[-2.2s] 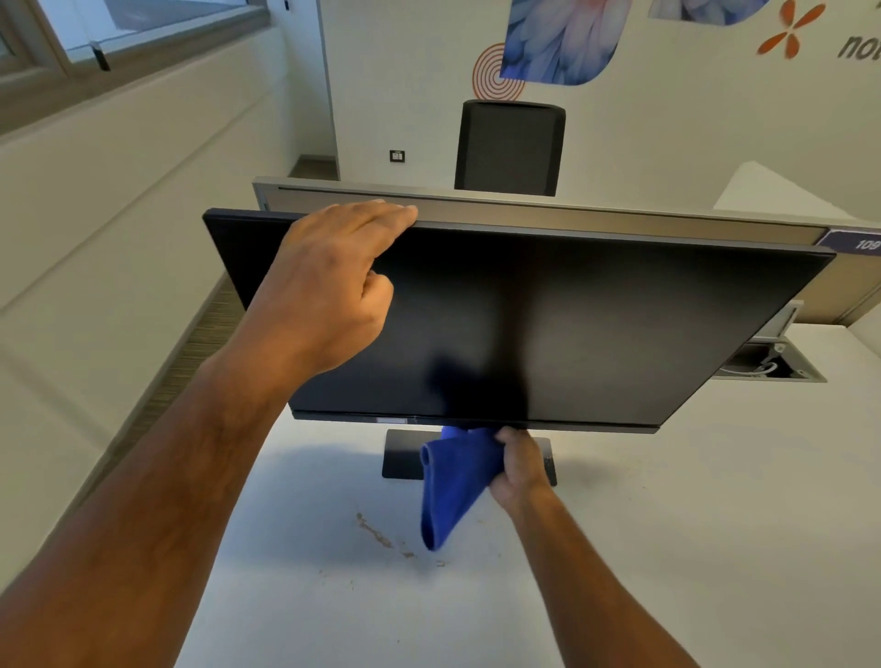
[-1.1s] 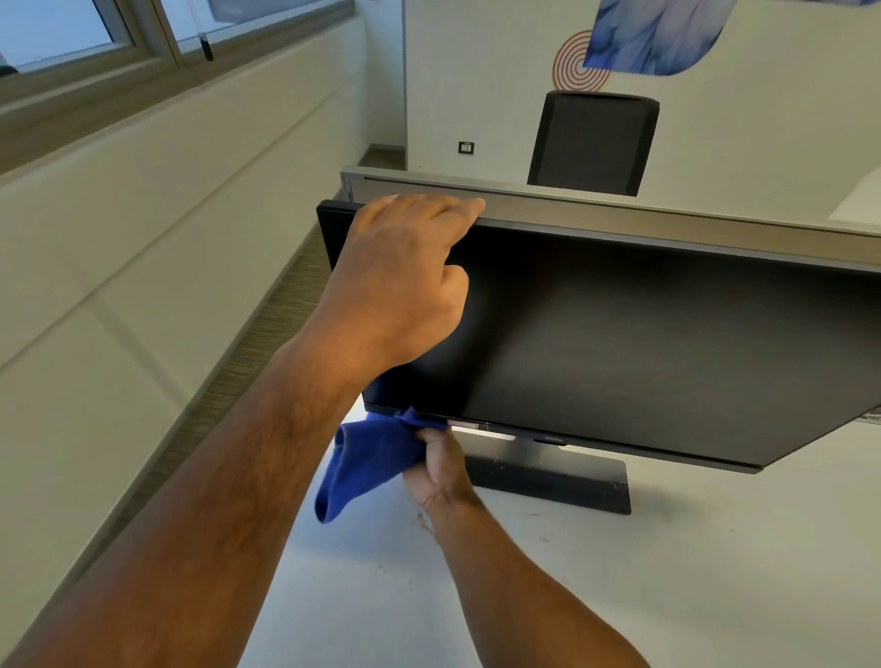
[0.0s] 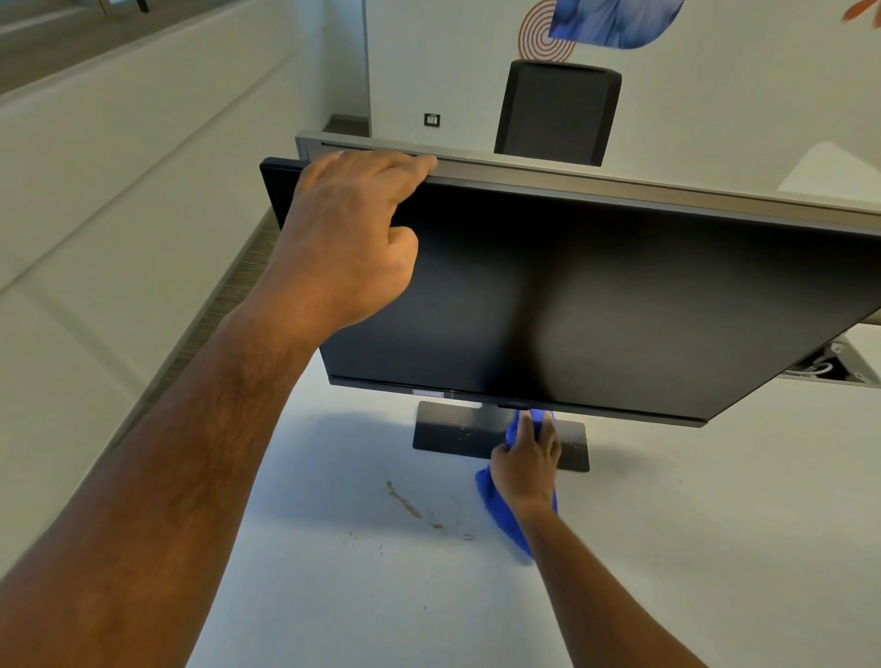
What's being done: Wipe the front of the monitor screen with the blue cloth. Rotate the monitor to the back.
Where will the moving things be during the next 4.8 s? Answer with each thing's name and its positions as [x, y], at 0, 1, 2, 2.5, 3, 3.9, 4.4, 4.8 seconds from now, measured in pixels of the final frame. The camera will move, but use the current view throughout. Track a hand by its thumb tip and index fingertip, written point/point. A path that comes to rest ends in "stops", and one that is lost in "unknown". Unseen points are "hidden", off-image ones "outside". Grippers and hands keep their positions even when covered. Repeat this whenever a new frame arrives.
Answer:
black computer monitor: [540, 303] [540, 303] [540, 303] [550, 321] [573, 332] [587, 378] [562, 371] [546, 370]
blue cloth: [509, 489] [559, 474] outside outside stops
left hand: [394, 224]/[423, 156] [393, 226]/[424, 159] [478, 264]/[446, 158] [593, 261]/[500, 191] [612, 195]/[495, 167] [688, 242]/[628, 253] [693, 401]/[648, 316] [629, 387]/[630, 300]
right hand: [500, 448]/[516, 420] [549, 462]/[553, 432] [729, 531]/[719, 501] outside/[850, 275] outside/[865, 345] [664, 661]/[638, 535] [607, 151]/[570, 151] [594, 158]/[570, 180]

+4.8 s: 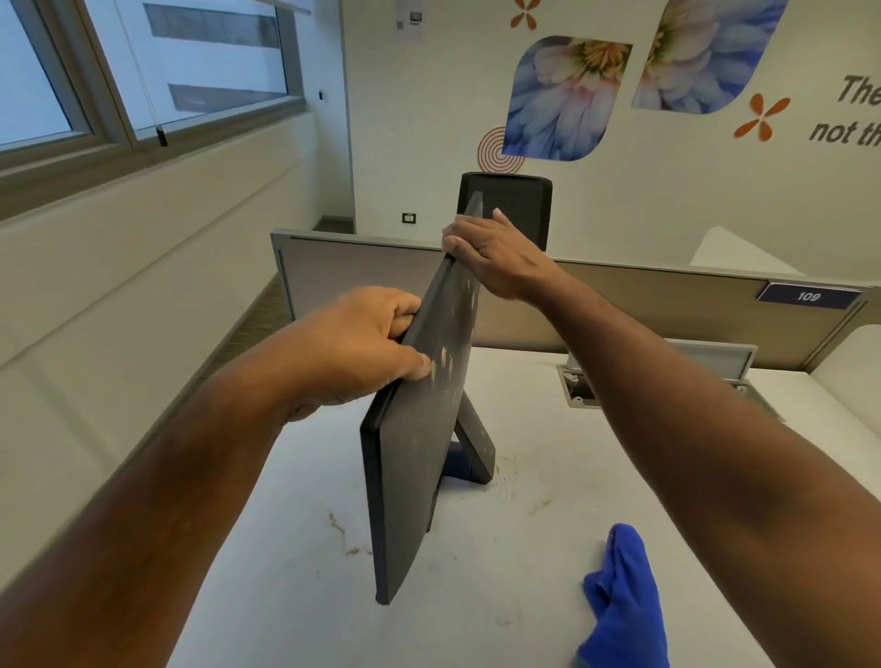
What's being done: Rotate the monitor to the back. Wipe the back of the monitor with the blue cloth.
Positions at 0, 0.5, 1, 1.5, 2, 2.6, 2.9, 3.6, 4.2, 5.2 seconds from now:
black computer monitor: [431, 386] [417, 369] [450, 341] [469, 336] [475, 337] stops
blue cloth: [625, 603] [625, 603] [625, 603] [625, 603] [625, 603] [611, 565] [566, 465] [527, 273] [577, 303] [512, 282]
left hand: [433, 365]/[445, 317] [337, 308]/[364, 290] [314, 262]/[323, 247] [335, 240]/[340, 226] [339, 248]/[353, 221] [412, 247]/[427, 233] [415, 246]/[431, 230] [452, 227]/[452, 262] [464, 215]/[451, 257] [458, 218]/[445, 265]
right hand: [449, 237]/[445, 252] [465, 243]/[459, 246] [489, 250]/[490, 243] [502, 247]/[508, 243] [610, 375]/[617, 353] [616, 567]/[610, 592] [591, 449]/[580, 449] [469, 280]/[525, 247] [576, 327]/[612, 293] [499, 301]/[538, 276]

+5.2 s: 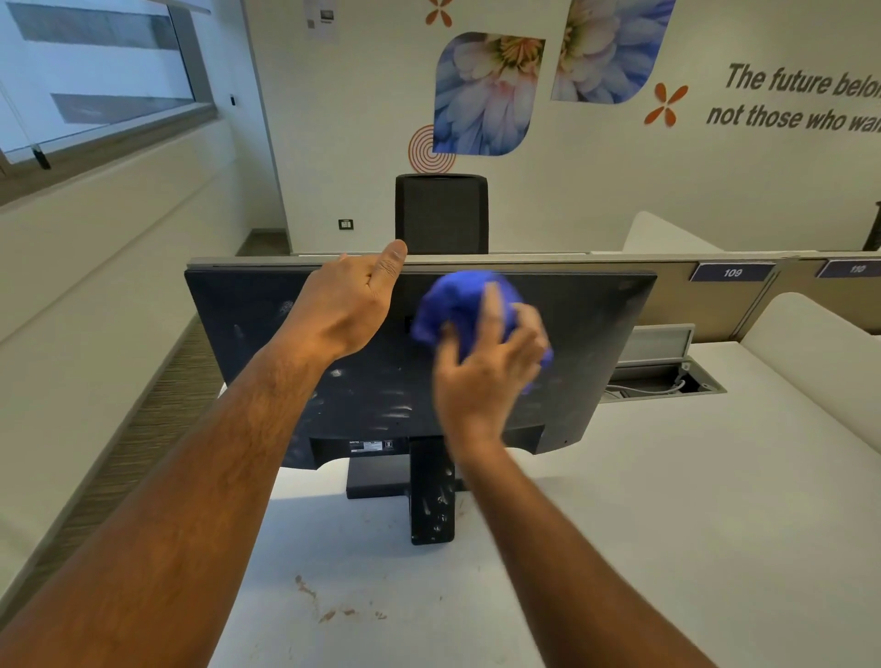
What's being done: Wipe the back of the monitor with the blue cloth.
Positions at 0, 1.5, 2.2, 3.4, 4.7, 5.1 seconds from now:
blue cloth: [471, 314] [532, 424] [524, 433] [479, 345] [645, 294] [599, 393]
left hand: [400, 243]/[392, 292] [396, 264]/[402, 266] [386, 297]/[402, 258] [378, 317]/[399, 256] [411, 304]/[416, 265] [459, 313]/[468, 250]
right hand: [456, 325]/[493, 293] [531, 435]/[556, 409] [524, 451]/[543, 421] [413, 358]/[433, 303] [632, 282]/[651, 250] [594, 393]/[602, 378]

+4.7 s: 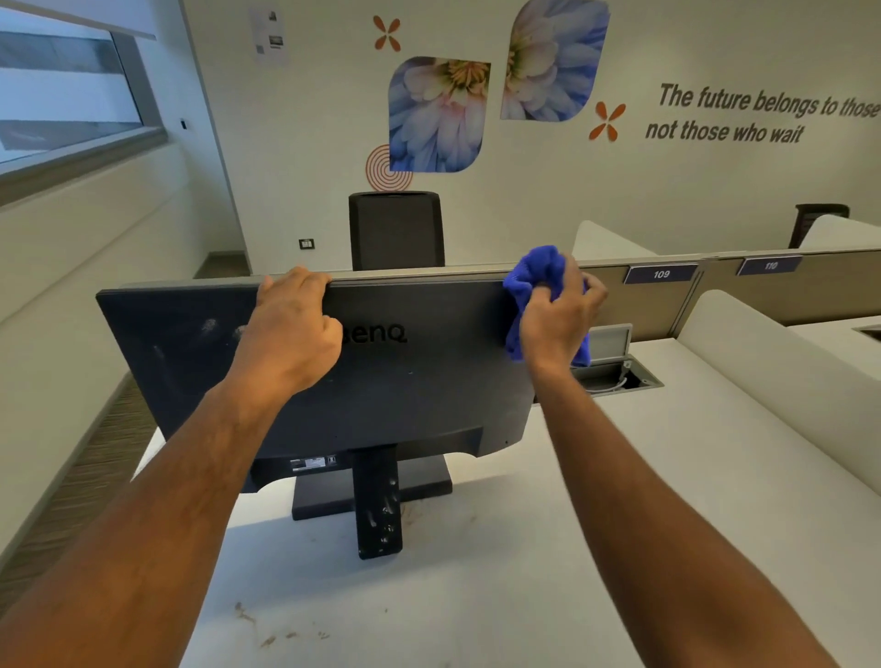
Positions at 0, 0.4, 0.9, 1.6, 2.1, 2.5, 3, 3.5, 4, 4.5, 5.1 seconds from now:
blue cloth: [541, 296] [514, 394] [484, 329] [530, 387] [525, 371] [515, 379] [450, 378] [483, 443] [444, 446] [408, 466] [403, 527]
left hand: [329, 317]/[335, 280] [379, 323]/[384, 263] [376, 328]/[384, 267] [371, 328]/[383, 268] [371, 326]/[385, 266] [368, 328]/[382, 266] [367, 329]/[383, 264] [369, 330]/[384, 265] [366, 332]/[382, 267] [367, 328]/[378, 263] [354, 320]/[354, 264]
right hand: [545, 286]/[560, 256] [526, 393]/[534, 379] [465, 336]/[483, 289] [550, 364]/[555, 362] [536, 365]/[547, 358] [538, 364]/[545, 360] [433, 397]/[436, 361] [491, 446]/[512, 441] [449, 442]/[459, 435] [420, 472]/[414, 450] [409, 541]/[408, 524]

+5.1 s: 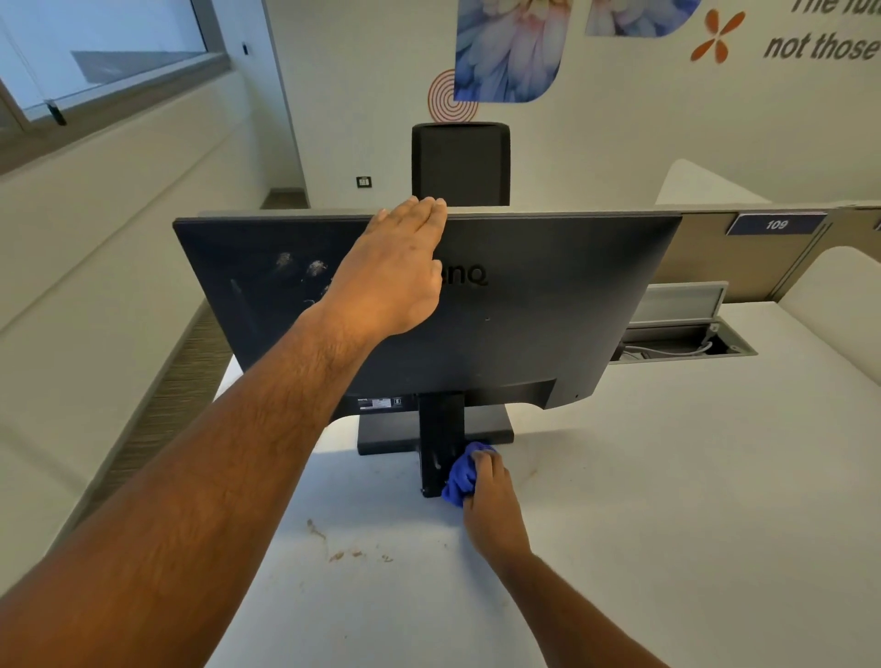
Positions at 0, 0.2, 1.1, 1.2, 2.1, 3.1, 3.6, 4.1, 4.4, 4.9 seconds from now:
blue cloth: [464, 471] [458, 467] [437, 410] [440, 417] [447, 431] [352, 413] [356, 424] [288, 418] [347, 222] [301, 397]
left hand: [436, 255]/[439, 191] [429, 249]/[429, 189] [419, 243]/[417, 195] [418, 246]/[416, 198] [350, 229]/[345, 223] [261, 219]/[269, 233] [234, 232]/[265, 226] [187, 232]/[214, 195] [180, 240]/[207, 202] [171, 232]/[210, 208]
right hand: [469, 485]/[469, 469] [470, 471]/[468, 456] [436, 421]/[436, 400] [432, 424]/[425, 403] [430, 473]/[416, 446] [347, 413]/[377, 395] [366, 415]/[395, 397] [309, 416]/[313, 385] [366, 233]/[387, 187] [325, 409]/[297, 379]

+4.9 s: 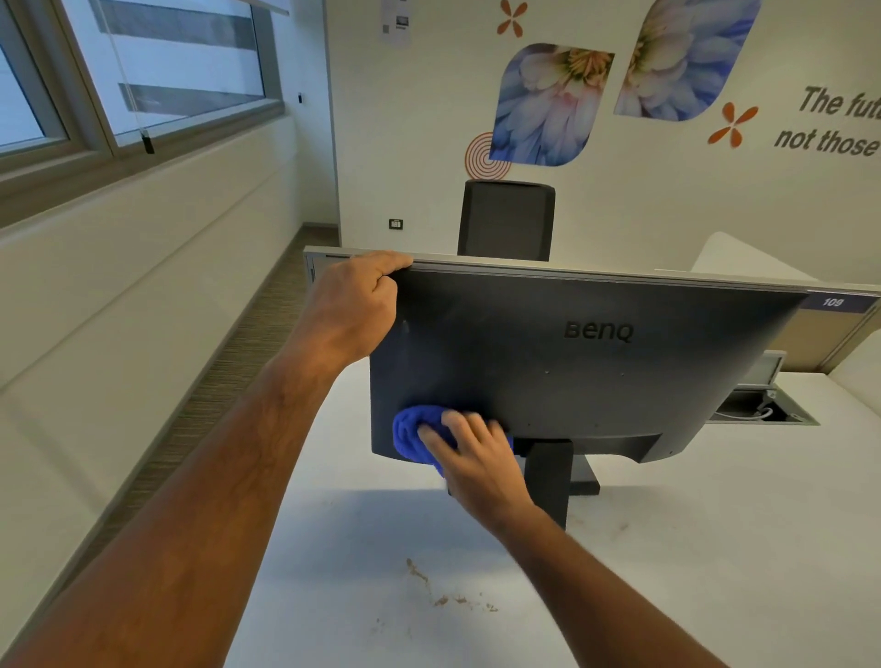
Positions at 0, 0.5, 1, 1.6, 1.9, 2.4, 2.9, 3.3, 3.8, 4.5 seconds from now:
blue cloth: [429, 432] [415, 310] [447, 342] [426, 460] [553, 349] [415, 469] [496, 316] [430, 446] [697, 334] [535, 465]
left hand: [382, 273]/[407, 254] [393, 225]/[397, 220] [392, 222]/[419, 255] [406, 239]/[410, 276] [406, 242]/[412, 273] [405, 247]/[409, 272] [392, 242]/[410, 254] [394, 251]/[399, 238] [423, 250]/[417, 247] [444, 274]/[421, 269]
right hand: [449, 446]/[430, 415] [410, 355]/[403, 315] [467, 351]/[465, 315] [432, 485]/[402, 455] [559, 370]/[580, 335] [423, 490]/[404, 452] [480, 328]/[503, 281] [406, 456]/[389, 446] [713, 346]/[737, 321] [551, 471]/[549, 449]

